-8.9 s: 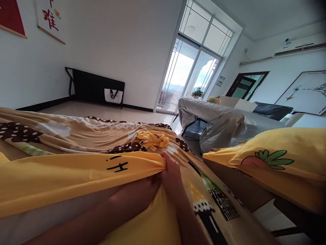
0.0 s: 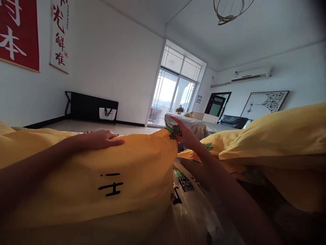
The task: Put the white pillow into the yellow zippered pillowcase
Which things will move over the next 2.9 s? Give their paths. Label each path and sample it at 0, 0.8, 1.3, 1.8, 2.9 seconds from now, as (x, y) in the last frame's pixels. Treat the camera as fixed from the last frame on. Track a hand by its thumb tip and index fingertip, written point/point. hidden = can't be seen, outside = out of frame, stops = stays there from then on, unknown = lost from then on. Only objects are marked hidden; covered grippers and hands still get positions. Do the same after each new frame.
yellow zippered pillowcase: (94, 180) (93, 180) (82, 175) (57, 168) (61, 143)
left hand: (126, 142)/(119, 144) (113, 136)/(106, 142) unknown
right hand: (172, 136)/(170, 117) (168, 131)/(167, 135) (165, 121)/(166, 128) (144, 119)/(146, 126) (95, 182)/(96, 181)

